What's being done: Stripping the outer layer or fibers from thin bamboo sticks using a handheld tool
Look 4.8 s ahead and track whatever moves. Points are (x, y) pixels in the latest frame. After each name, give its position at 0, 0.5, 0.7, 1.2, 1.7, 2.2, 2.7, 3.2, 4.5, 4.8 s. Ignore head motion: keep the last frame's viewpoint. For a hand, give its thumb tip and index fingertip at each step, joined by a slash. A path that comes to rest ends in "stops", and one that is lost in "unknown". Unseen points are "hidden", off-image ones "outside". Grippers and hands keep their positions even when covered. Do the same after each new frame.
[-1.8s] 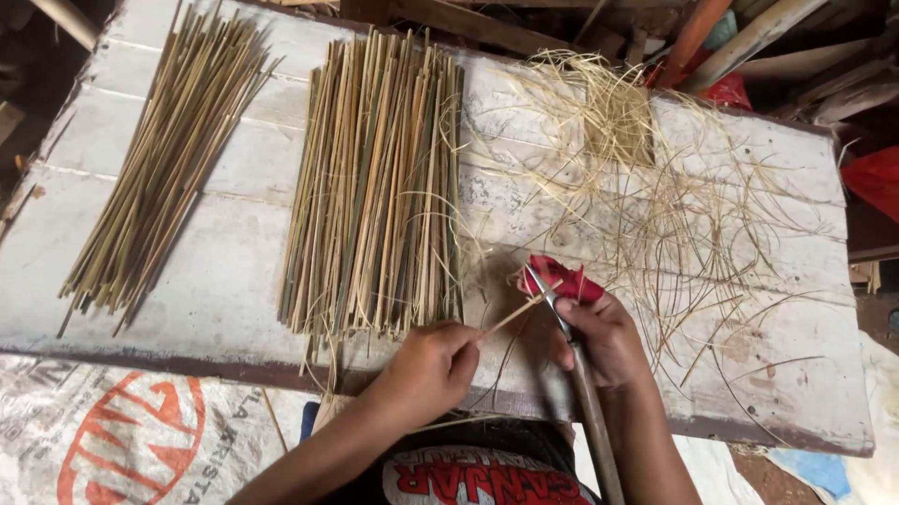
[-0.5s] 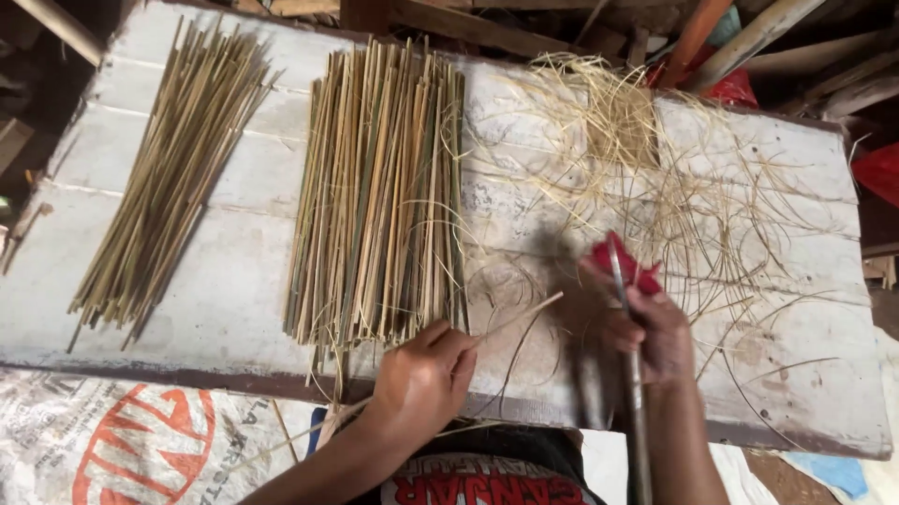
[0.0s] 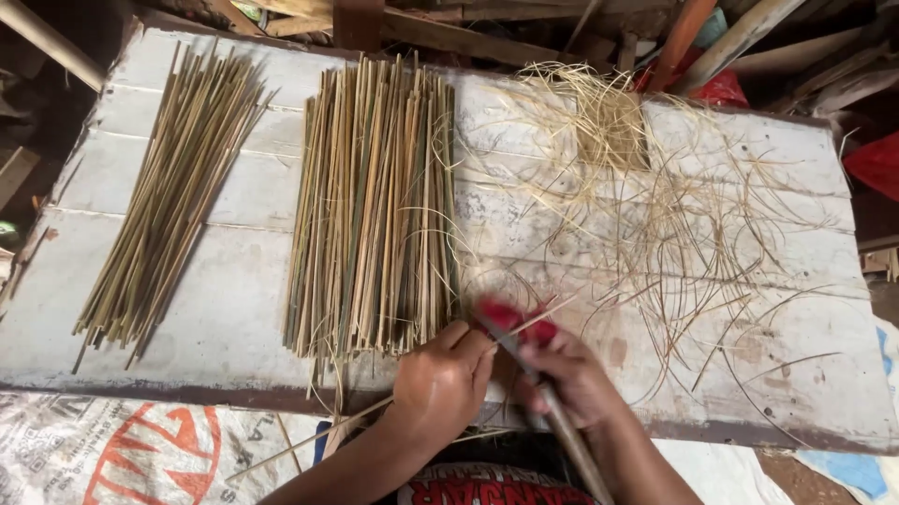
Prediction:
long-handled knife: (553, 408) (586, 404) (565, 411) (623, 392) (618, 404) (544, 422) (561, 421) (675, 372) (550, 412) (711, 351)
thin bamboo stick: (407, 389) (398, 392) (392, 392) (401, 314) (486, 366) (458, 368) (535, 312) (564, 300) (540, 313) (558, 313)
left hand: (482, 341)/(486, 344) (451, 345)/(465, 367) (452, 344)/(464, 367) (448, 303)/(452, 316) (514, 353)/(508, 363) (473, 372)/(486, 374) (470, 361)/(478, 370) (449, 374)/(456, 387) (474, 353)/(482, 352) (432, 383)/(443, 385)
right hand: (534, 341)/(527, 298) (553, 324)/(530, 280) (545, 340)/(536, 323) (612, 315)/(581, 284) (640, 299)/(561, 265) (501, 354)/(476, 342) (547, 311)/(543, 298) (652, 269)/(625, 253) (526, 341)/(517, 315) (710, 256)/(694, 230)

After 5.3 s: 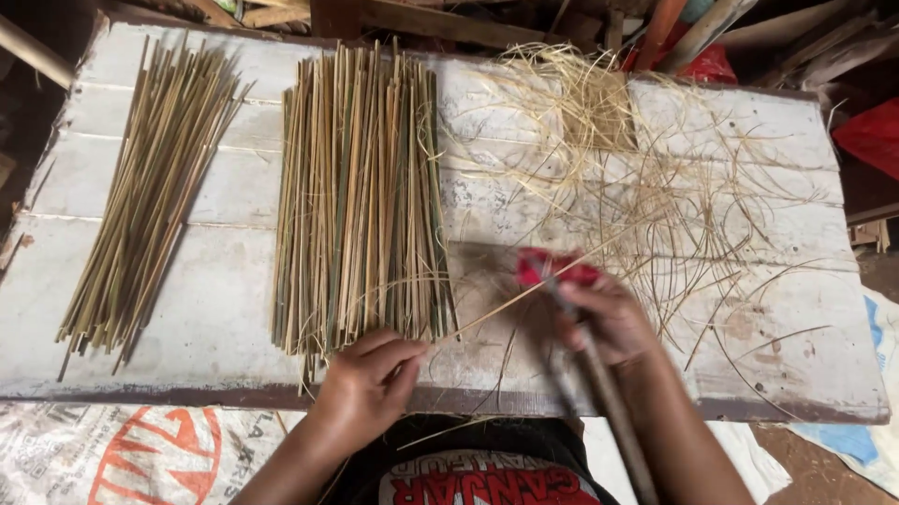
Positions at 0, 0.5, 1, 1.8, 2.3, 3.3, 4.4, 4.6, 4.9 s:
long-handled knife: (600, 379) (526, 397) (634, 354) (571, 383) (526, 339) (598, 275) (648, 282) (614, 183) (698, 115)
thin bamboo stick: (534, 289) (515, 283) (503, 299) (467, 336) (337, 261) hidden hidden hidden hidden
bunch of curly bamboo shavings: (624, 168) (624, 168) (624, 168) (624, 168) (624, 168) (624, 168) (587, 129) (566, 32) (573, 55)
left hand: (414, 356)/(426, 354) (438, 332)/(453, 321) (367, 369)/(377, 358) (440, 365)/(444, 370) (322, 290)/(321, 297) (284, 167)/(220, 140) (554, 182)/(548, 167) (580, 85)/(575, 39) (565, 149)/(538, 141)
right hand: (562, 297)/(547, 275) (475, 339)/(455, 326) (614, 263)/(604, 268) (529, 309)/(508, 297) (473, 250)/(467, 255) (585, 186)/(565, 147) (608, 196)/(617, 162) (597, 75)/(599, 75) (672, 9)/outside

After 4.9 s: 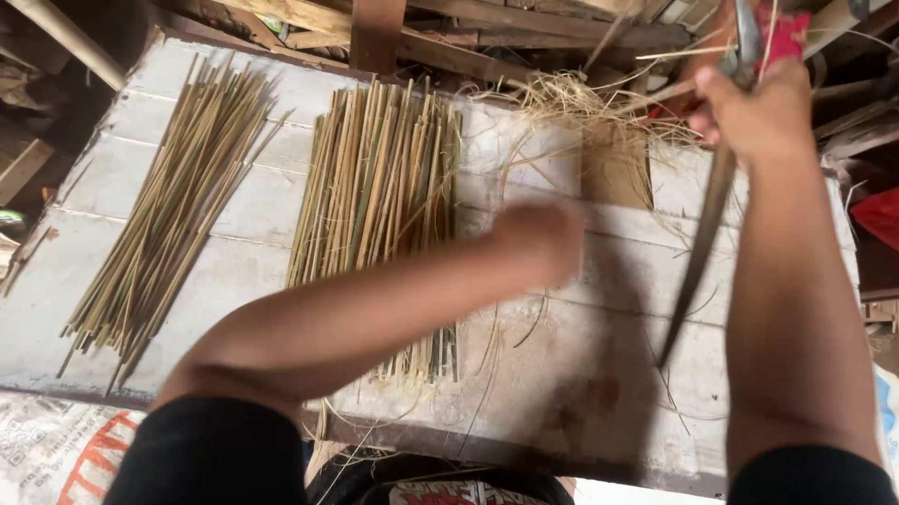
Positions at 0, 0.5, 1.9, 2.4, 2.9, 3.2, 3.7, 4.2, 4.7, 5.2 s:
long-handled knife: (718, 182) (678, 329) (655, 433) (609, 450) (571, 462) (653, 438) (622, 448) (567, 461) (534, 471) (630, 414)
thin bamboo stick: hidden hidden (426, 140) (531, 373) (556, 345) (553, 357) (540, 357) (485, 372) (530, 334) (508, 322)
left hand: (583, 205)/(557, 191) (543, 265)/(550, 252) (408, 219)/(421, 212) (482, 401)/(487, 383) (456, 410)/(468, 405) (440, 417)/(452, 409) (449, 419)/(459, 411) (438, 405)/(452, 404) (443, 404)/(467, 392) (419, 421)/(444, 406)
right hand: (700, 79)/(716, 71) (631, 223)/(621, 219) (647, 362)/(622, 403) (610, 360)/(593, 325) (525, 383)/(517, 379) (630, 322)/(623, 320) (585, 341)/(573, 317) (525, 369)/(504, 346) (496, 397)/(489, 390) (607, 309)/(598, 308)

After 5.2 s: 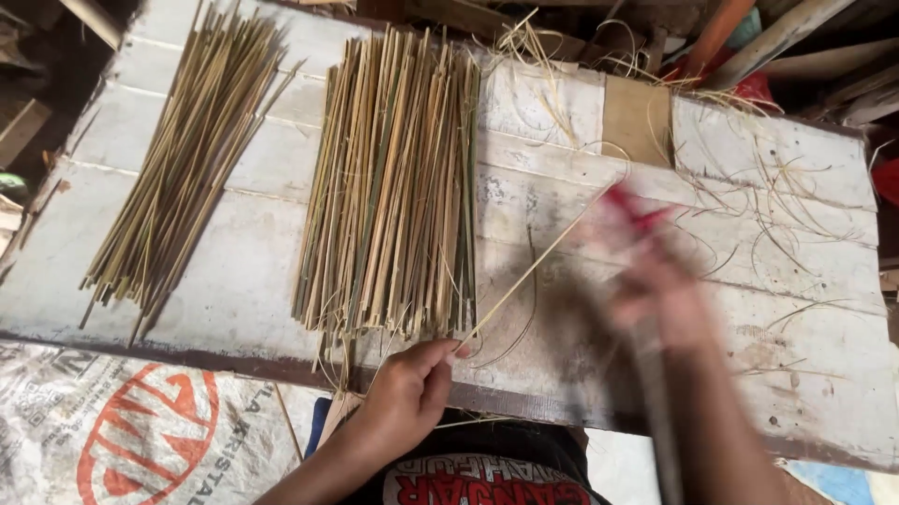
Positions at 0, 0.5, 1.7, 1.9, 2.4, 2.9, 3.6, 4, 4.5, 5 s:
long-handled knife: (650, 358) (703, 307) (662, 362) (666, 355) (648, 392) (661, 379) (545, 396) (647, 363) (675, 353) (661, 350)
thin bamboo stick: (531, 269) (517, 278) (506, 331) (445, 279) (516, 253) (549, 300) (544, 279) (533, 302) (532, 312) (527, 308)
left hand: (443, 365)/(467, 351) (440, 376)/(458, 358) (398, 391)/(429, 392) (410, 340)/(430, 330) (552, 265)/(544, 262) (467, 327)/(473, 291) (474, 324)/(479, 327) (463, 342)/(471, 341) (458, 357)/(467, 354) (457, 361)/(465, 363)
right hand: (630, 256)/(621, 256) (679, 212)/(659, 194) (641, 256)/(623, 238) (681, 266)/(646, 229) (671, 282)/(617, 262) (658, 299)/(642, 270) (512, 324)/(499, 314) (645, 260)/(634, 211) (648, 255)/(632, 224) (633, 269)/(624, 225)

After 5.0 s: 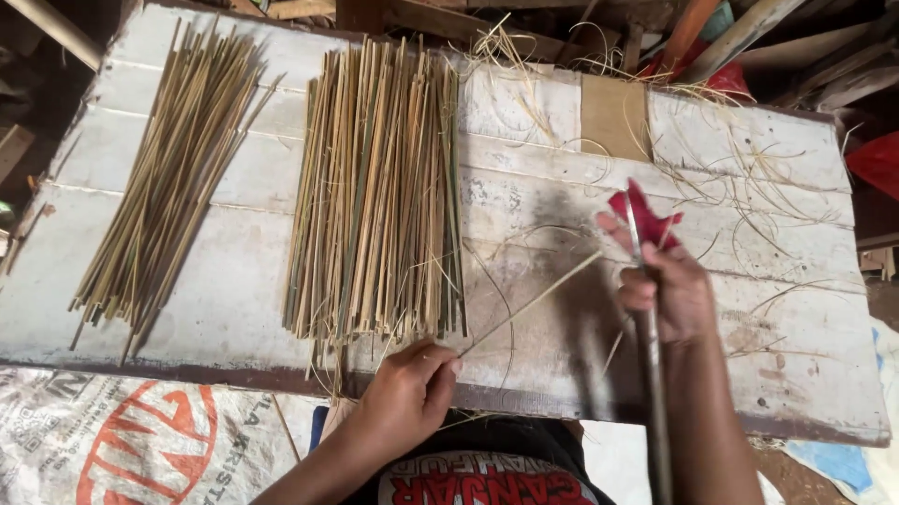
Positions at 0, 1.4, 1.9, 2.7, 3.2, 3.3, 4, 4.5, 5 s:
long-handled knife: (650, 348) (641, 370) (573, 393) (572, 392) (618, 374) (623, 374) (584, 402) (668, 372) (635, 374)
thin bamboo stick: (517, 314) (505, 316) (514, 314) (465, 357) (478, 262) (414, 195) (508, 320) (553, 305) (554, 300)
left hand: (451, 370)/(459, 371) (440, 371)/(462, 350) (460, 375)/(480, 358) (468, 361)/(474, 369) (458, 304)/(471, 307) (434, 262)/(447, 256) (464, 365)/(477, 369) (447, 380)/(456, 383) (461, 366)/(455, 392)
right hand: (618, 270)/(608, 228) (611, 279)/(600, 263) (545, 319)/(539, 298) (537, 327)/(521, 293) (646, 281)/(595, 242) (683, 276)/(598, 259) (548, 328)/(539, 283) (648, 262)/(630, 259) (605, 282)/(592, 270)

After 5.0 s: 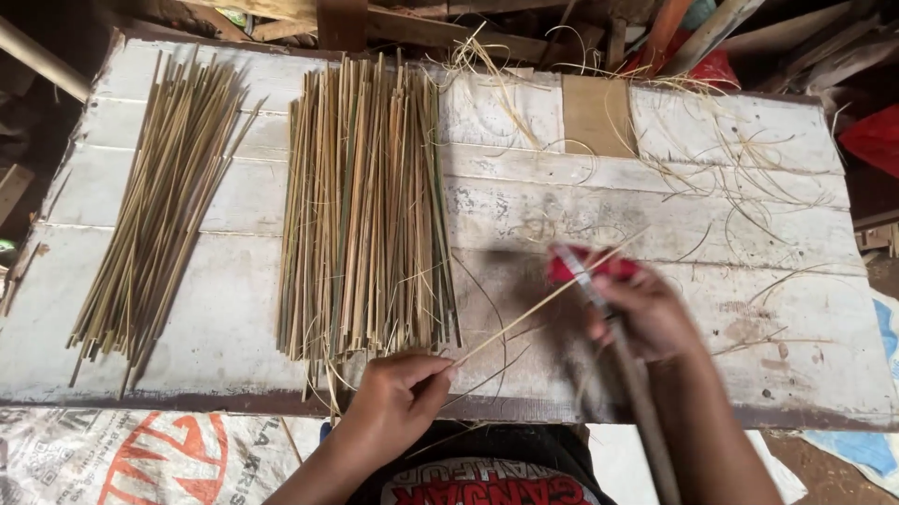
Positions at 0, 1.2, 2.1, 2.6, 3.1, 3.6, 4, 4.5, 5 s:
long-handled knife: (629, 372) (639, 341) (325, 266) (492, 259) (658, 340) (633, 358) (656, 368) (669, 378) (626, 373)
thin bamboo stick: (541, 303) (373, 314) hidden hidden hidden hidden hidden hidden hidden
small bundle of bamboo sticks: (160, 210) (160, 210) (147, 172) (144, 202) (163, 204) stops
left hand: (452, 375)/(447, 402) (320, 380)/(332, 368) (148, 282)/(91, 263) (28, 340)/outside (374, 360)/(334, 351) (359, 420)/(362, 403) (430, 435)/(410, 455) (434, 271)/(446, 244) (415, 286)/(430, 271)
right hand: (594, 281)/(581, 268) (635, 249)/(614, 229) (202, 186)/(211, 178) (414, 162)/(404, 132) (649, 259)/(628, 228) (620, 286)/(604, 280) (658, 295)/(638, 292) (671, 314)/(656, 309) (624, 308)/(594, 267)

